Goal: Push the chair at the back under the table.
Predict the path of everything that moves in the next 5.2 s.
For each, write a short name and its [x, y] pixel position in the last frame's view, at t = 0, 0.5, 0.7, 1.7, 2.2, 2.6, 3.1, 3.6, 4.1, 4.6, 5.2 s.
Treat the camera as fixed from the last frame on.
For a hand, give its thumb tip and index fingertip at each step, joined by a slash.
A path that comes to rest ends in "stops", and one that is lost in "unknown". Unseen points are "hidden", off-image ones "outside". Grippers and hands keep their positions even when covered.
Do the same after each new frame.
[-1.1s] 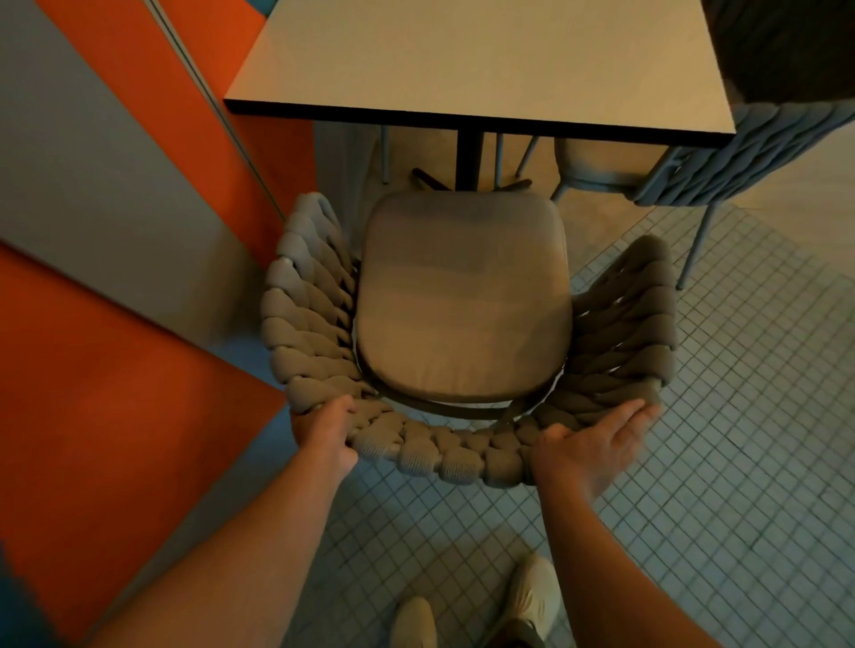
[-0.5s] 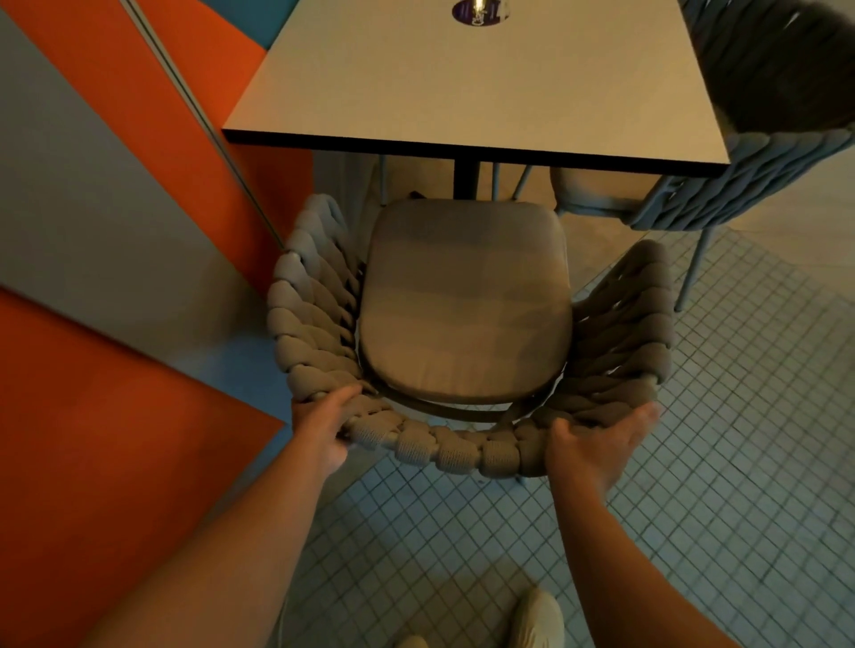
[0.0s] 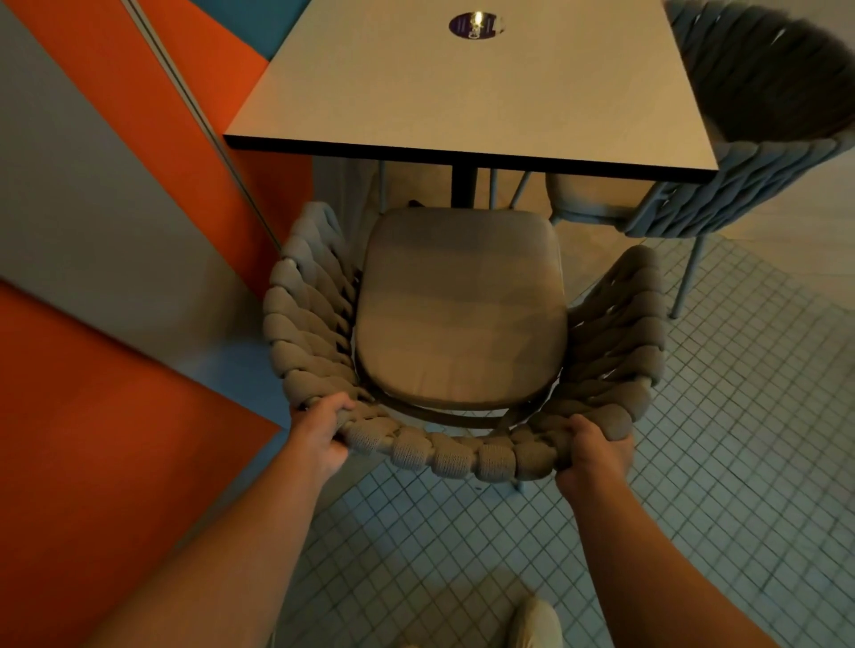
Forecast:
left hand: [356, 408]/[347, 387] [362, 436]/[350, 408] [366, 425]/[358, 402] [417, 424]/[380, 399] [418, 415]/[384, 389] [416, 429]/[373, 405] [408, 470]/[367, 434] [400, 442]/[375, 414] [382, 473]/[384, 437] [381, 457]/[374, 424] [382, 431]/[380, 400]
right hand: [565, 419]/[606, 404] [583, 449]/[623, 437] [583, 436]/[622, 425] [513, 413]/[558, 436] [513, 407]/[563, 428] [514, 417]/[562, 439] [514, 458]/[563, 477] [543, 443]/[543, 452] [535, 506]/[537, 463] [532, 481]/[547, 449] [532, 456]/[547, 425]

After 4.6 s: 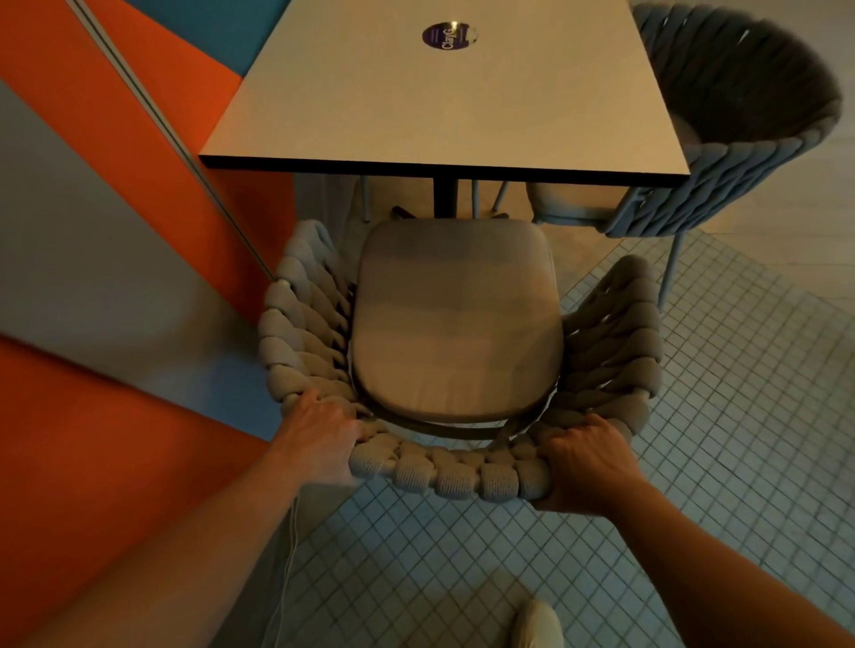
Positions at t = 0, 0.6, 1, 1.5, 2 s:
left hand: [371, 477]/[363, 443] [371, 450]/[369, 418] [370, 447]/[364, 425] [367, 471]/[365, 441] [376, 460]/[370, 430]
right hand: [522, 493]/[536, 458] [521, 467]/[535, 434] [539, 445]/[534, 435] [538, 468]/[533, 451] [541, 447]/[540, 439]

